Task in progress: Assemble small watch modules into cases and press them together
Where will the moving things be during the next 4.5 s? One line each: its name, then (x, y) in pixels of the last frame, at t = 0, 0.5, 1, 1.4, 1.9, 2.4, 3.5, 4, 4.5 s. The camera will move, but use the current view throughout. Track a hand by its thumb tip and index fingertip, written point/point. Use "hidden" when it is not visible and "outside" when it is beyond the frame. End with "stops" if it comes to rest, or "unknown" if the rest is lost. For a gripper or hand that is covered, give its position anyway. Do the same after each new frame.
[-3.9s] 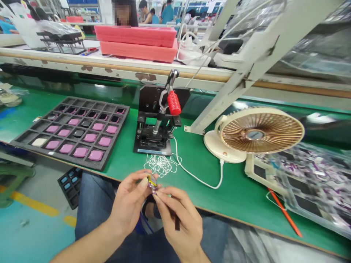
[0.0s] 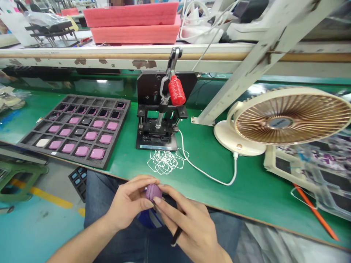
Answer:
black tweezers: (176, 236) (161, 228) (167, 223) (177, 190) (168, 162) (162, 143) (143, 141) hidden hidden
red-handled press lever: (177, 91) (177, 91) (177, 91) (177, 91) (171, 85) (181, 38) (181, 38) (181, 38) (178, 43)
purple watch module: (152, 193) (151, 189) (153, 196) (159, 195) (155, 149) (131, 150) hidden hidden hidden
purple watch module: hidden hidden hidden hidden hidden (154, 132) (131, 140) (60, 116) (61, 120)
left hand: (154, 205)/(155, 180) (153, 199)/(154, 178) (152, 197)/(151, 185) (150, 196)/(162, 187) (158, 147)/(159, 149) (133, 152)/(136, 146) unknown
right hand: (166, 206)/(156, 199) (168, 207)/(151, 194) (157, 204)/(153, 201) (161, 186)/(166, 203) (164, 100)/(155, 92) (161, 138)/(157, 136) (131, 145)/(130, 137) (59, 120)/(65, 116) (59, 6)/(102, 59)

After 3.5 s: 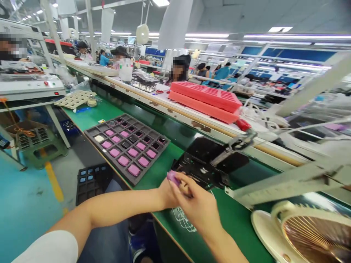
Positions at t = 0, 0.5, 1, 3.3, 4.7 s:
black tweezers: (185, 186) hidden hidden hidden outside
red-handled press lever: (242, 125) (242, 125) (242, 129) (241, 169) (241, 169)
purple watch module: (173, 178) (119, 125) (120, 129) stops
purple watch module: hidden hidden hidden (151, 194) (164, 214)
right hand: (172, 182)/(173, 174) (117, 127)/(121, 126) (207, 113)/(203, 131) unknown

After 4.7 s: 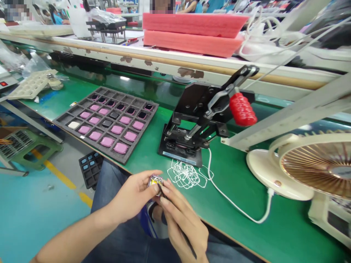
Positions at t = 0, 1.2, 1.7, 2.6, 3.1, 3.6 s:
black tweezers: (181, 228) outside outside (215, 223) (189, 199) (185, 200)
purple watch module: (156, 184) hidden hidden (178, 188) (163, 181) (163, 185)
right hand: (165, 206)/(160, 201) outside outside (196, 212)/(195, 207) (177, 191)/(171, 202) (175, 191)/(170, 202)

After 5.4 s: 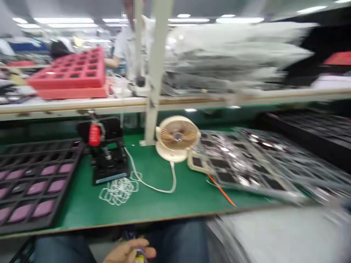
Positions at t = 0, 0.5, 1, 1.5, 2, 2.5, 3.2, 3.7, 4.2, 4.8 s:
black tweezers: hidden hidden (130, 235) (117, 262) outside outside outside (118, 226) (131, 187) (103, 111)
red-handled press lever: (95, 134) (95, 134) (95, 134) (95, 134) (95, 134) (95, 134) (95, 134) (95, 134) (95, 134) (82, 85)
purple watch module: hidden hidden (56, 259) (68, 239) (72, 236) (78, 233) (79, 237) (88, 239) (86, 200) (94, 178)
purple watch back cover: hidden hidden (108, 233) (95, 234) (93, 234) (95, 232) (93, 238) (102, 240) hidden hidden

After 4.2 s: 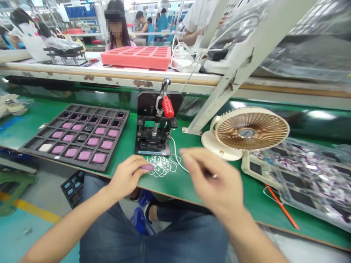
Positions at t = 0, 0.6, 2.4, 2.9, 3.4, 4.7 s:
black tweezers: (208, 173) (199, 81) hidden (174, 32) (188, 93) (219, 196)
red-handled press lever: (168, 107) (174, 45) (172, 66) (171, 66) (182, 74) (169, 107)
purple watch module: hidden (152, 139) (107, 113) (111, 113) stops
purple watch module: (147, 167) (148, 150) hidden (150, 139) (150, 140) hidden
left hand: (147, 169)/(152, 167) (146, 152)/(150, 150) (153, 140)/(160, 136) (149, 150)/(157, 141) (109, 154)/(119, 151) (128, 153)/(130, 148)
right hand: (178, 158)/(177, 156) (185, 84)/(183, 72) (103, 114)/(108, 113) (153, 43)/(162, 50) (167, 78)/(171, 54) (192, 191)/(190, 185)

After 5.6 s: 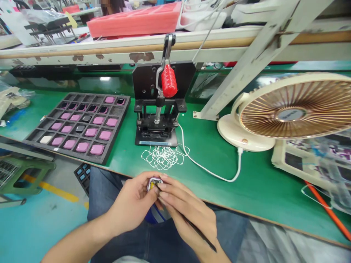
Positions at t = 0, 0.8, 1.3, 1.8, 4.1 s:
black tweezers: (189, 223) (206, 183) (270, 239) outside (181, 198)
purple watch module: (155, 185) (147, 165) (152, 183) (164, 193) (163, 182)
left hand: (166, 187)/(167, 178) (149, 158)/(152, 153) (151, 177)/(150, 167) (166, 185)/(164, 169) (158, 187)/(150, 163)
right hand: (164, 200)/(158, 197) (182, 165)/(181, 162) (248, 213)/(238, 217) outside (162, 199)/(172, 191)

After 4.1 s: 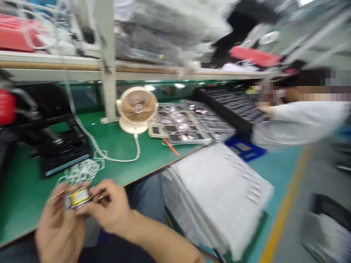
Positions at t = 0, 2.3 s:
black tweezers: (100, 198) (266, 195)
right hand: (75, 216)/(94, 198) (257, 195)/(263, 198)

